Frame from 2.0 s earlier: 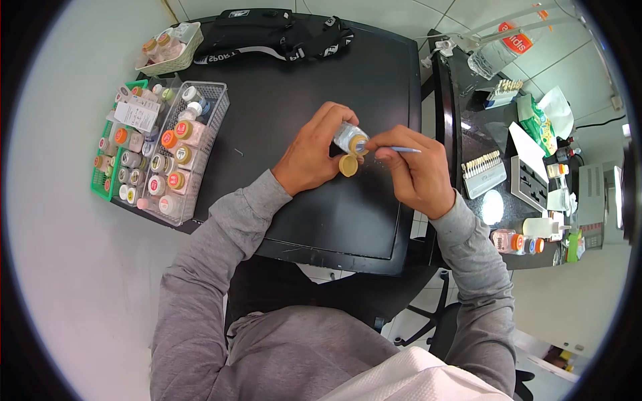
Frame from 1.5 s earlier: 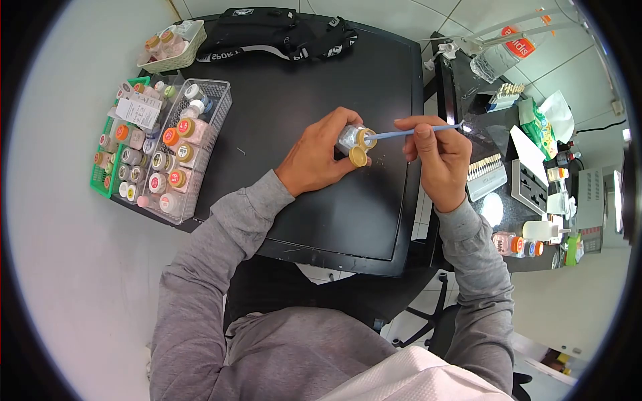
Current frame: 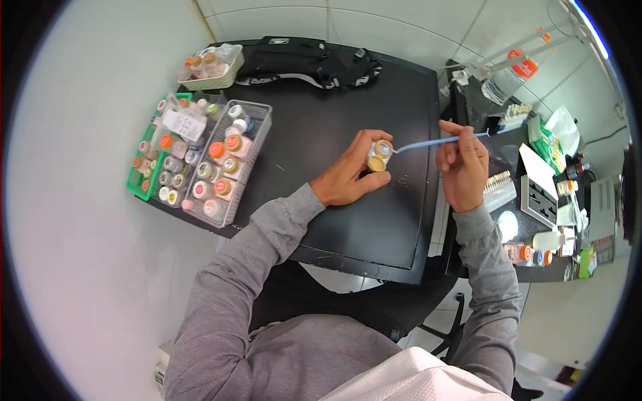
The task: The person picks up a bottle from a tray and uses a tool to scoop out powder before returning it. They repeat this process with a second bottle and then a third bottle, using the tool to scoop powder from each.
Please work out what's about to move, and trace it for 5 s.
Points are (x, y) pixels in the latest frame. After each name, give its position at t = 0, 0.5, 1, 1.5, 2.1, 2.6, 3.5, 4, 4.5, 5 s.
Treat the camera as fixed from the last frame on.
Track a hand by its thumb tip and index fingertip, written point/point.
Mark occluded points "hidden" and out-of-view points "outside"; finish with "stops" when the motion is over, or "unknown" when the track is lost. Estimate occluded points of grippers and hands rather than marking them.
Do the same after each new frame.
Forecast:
clear powder bottle with gold cap and blue sticker: (380, 153) (368, 165) (249, 97) (250, 117) (249, 125) stops
pink powder bottle with orange flip cap: (220, 152) (220, 152) (220, 152) (220, 152) (219, 150) (206, 90) (345, 128) (345, 134) (364, 144) (369, 148)
light blue scooping tool: (439, 141) (436, 136) (428, 137) (425, 140) (425, 144) (432, 151) (419, 150) (426, 147) (442, 141) (449, 167)
left hand: (385, 180)/(388, 140) (388, 178)/(384, 164) (270, 109)/(260, 86) (260, 129)/(255, 111) (220, 159)/(213, 145) (197, 83)/(198, 77) (338, 105)/(350, 121) (329, 106)/(354, 131) (373, 166)/(374, 134) (377, 160)/(377, 136)
right hand: (469, 129)/(441, 124) (465, 121)/(441, 119) (455, 121)/(432, 121) (449, 122)/(426, 125) (448, 122)/(423, 127) (450, 120)/(431, 137) (438, 127)/(417, 142) (450, 125)/(427, 140) (466, 134)/(441, 137) (436, 173)/(426, 163)

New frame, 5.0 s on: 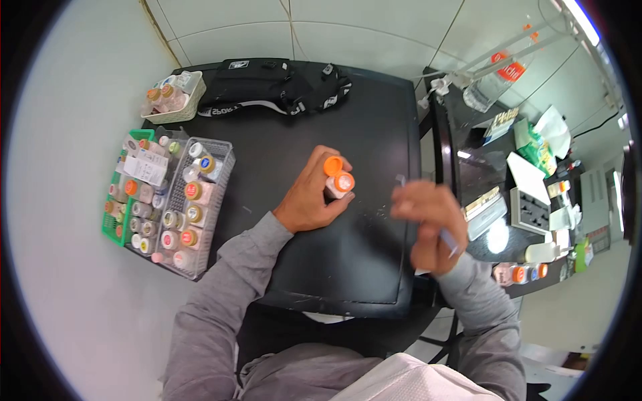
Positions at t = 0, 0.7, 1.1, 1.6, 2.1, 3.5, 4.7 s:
pink powder bottle with orange flip cap: (339, 184) (335, 178) (335, 177) (336, 177) (338, 179) (352, 186) (353, 187)
light blue scooping tool: (429, 217) (399, 252) (398, 249) (387, 256) (425, 196) (389, 190) (390, 195)
left hand: (349, 196)/(348, 170) (346, 190)/(342, 164) (348, 189)/(343, 163) (346, 191)/(343, 164) (348, 194)/(341, 162) (358, 211)/(362, 172) (360, 207)/(354, 176)
right hand: (414, 225)/(402, 212) (374, 323)/(383, 320) (368, 321)/(367, 314) (362, 317)/(368, 314) (411, 192)/(400, 187) (382, 193)/(376, 187) (383, 196)/(380, 190)

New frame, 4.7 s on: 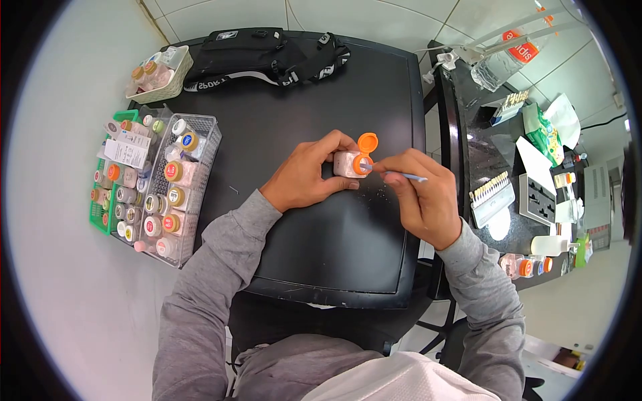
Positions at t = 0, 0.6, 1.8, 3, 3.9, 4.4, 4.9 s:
pink powder bottle with orange flip cap: (351, 164) (350, 160) (348, 157) (341, 157) stops
light blue scooping tool: (394, 173) (400, 159) (396, 154) (390, 163) (389, 165) (395, 161) (397, 160)
left hand: (359, 187)/(352, 152) (357, 184)/(355, 150) (354, 183)/(354, 144) (356, 180)/(336, 143) (357, 183)/(338, 144) (357, 182)/(354, 138) (357, 177)/(339, 138)
right hand: (386, 175)/(382, 168) (397, 157)/(383, 157) (412, 148)/(385, 152) (397, 158)/(379, 159) (397, 162)/(377, 155) (408, 155)/(386, 154) (403, 158)/(384, 154)

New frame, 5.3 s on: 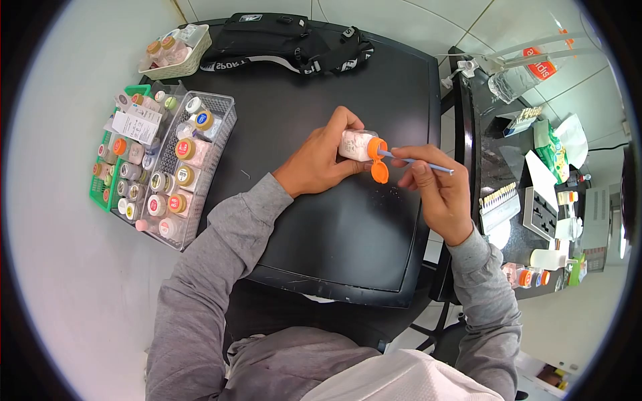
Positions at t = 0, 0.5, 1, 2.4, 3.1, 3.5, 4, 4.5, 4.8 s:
left hand: (373, 165)/(357, 131) (373, 167)/(361, 134) (372, 169)/(350, 132) (373, 168)/(356, 131) (374, 165)/(365, 130) (373, 163)/(356, 129) (368, 165)/(370, 134) (372, 167)/(351, 131) (372, 165)/(352, 132)

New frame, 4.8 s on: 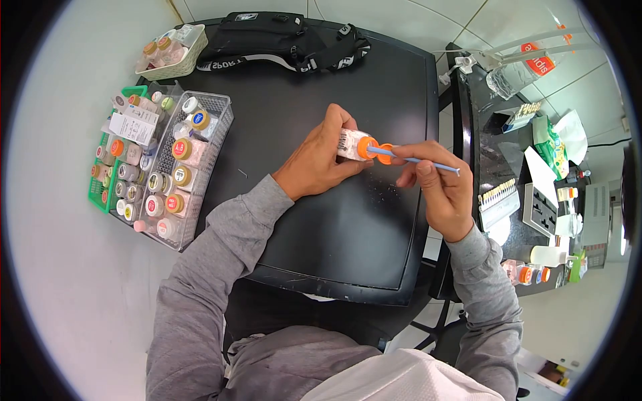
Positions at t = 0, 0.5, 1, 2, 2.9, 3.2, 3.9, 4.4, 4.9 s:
left hand: (370, 162)/(349, 130) (362, 164)/(375, 122) (368, 163)/(348, 128) (361, 158)/(362, 123) (364, 162)/(366, 129) (368, 170)/(356, 132) (367, 163)/(354, 129) (364, 165)/(366, 133) (365, 167)/(361, 131)

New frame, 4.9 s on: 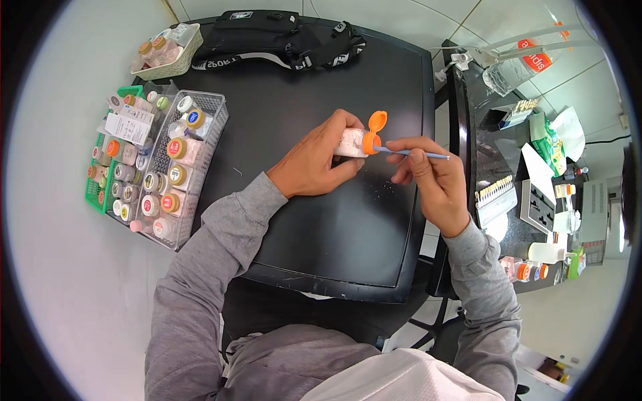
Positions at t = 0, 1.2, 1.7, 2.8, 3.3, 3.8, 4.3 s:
left hand: (360, 165)/(356, 128) (358, 163)/(359, 132) (358, 157)/(352, 122) (357, 163)/(361, 129) (367, 176)/(359, 129) (364, 177)/(360, 133) (362, 169)/(373, 131)

